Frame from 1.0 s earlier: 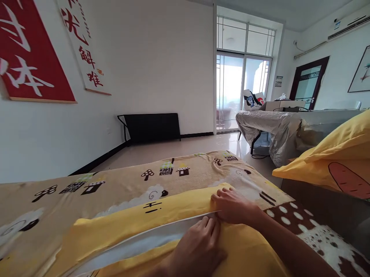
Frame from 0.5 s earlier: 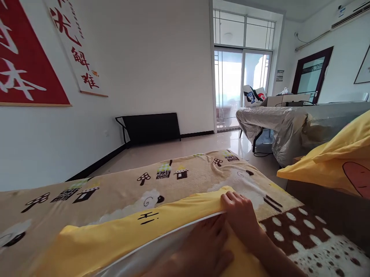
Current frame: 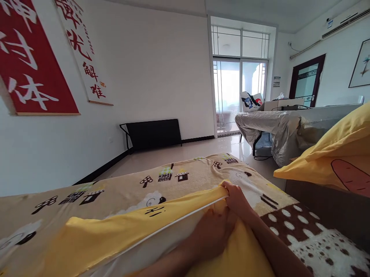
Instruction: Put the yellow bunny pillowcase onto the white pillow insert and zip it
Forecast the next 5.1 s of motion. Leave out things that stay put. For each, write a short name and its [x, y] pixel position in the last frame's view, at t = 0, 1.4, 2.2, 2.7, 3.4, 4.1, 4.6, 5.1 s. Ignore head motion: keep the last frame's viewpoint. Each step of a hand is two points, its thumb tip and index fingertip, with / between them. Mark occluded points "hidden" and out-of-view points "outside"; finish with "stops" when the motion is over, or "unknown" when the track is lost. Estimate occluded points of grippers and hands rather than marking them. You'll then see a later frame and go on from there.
yellow bunny pillowcase: [173, 258] outside [196, 276] outside [201, 276] [194, 259] [195, 254] [194, 265]
white pillow insert: [155, 246] [154, 249] [153, 249] [152, 249] [153, 252] [140, 244] [142, 245] hidden
left hand: [232, 225]/[231, 221] [236, 213]/[238, 206] unknown
right hand: [228, 196]/[220, 193] [236, 193]/[230, 191] [234, 194]/[224, 185] [232, 194]/[227, 190] [233, 191]/[228, 185] [234, 191]/[228, 185] [234, 191]/[228, 184] [232, 193]/[227, 192]

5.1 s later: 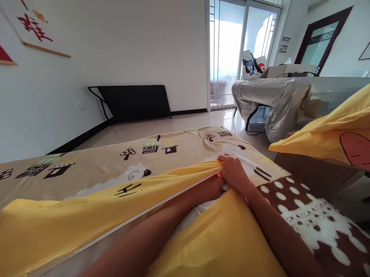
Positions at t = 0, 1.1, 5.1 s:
yellow bunny pillowcase: [176, 250] [173, 256] [182, 241]
right hand: [225, 169]/[219, 167] [226, 168]/[217, 163] [221, 159]/[220, 160]

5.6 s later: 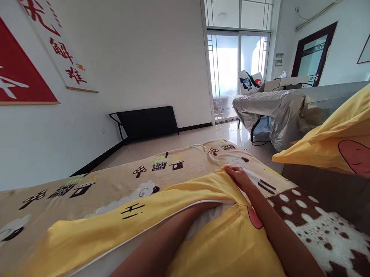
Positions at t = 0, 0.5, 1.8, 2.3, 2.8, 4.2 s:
right hand: [224, 168]/[224, 173] [222, 179]/[222, 175] [222, 170]/[222, 174] [221, 174]/[223, 172] [223, 170]/[225, 172] [221, 182]/[228, 183]

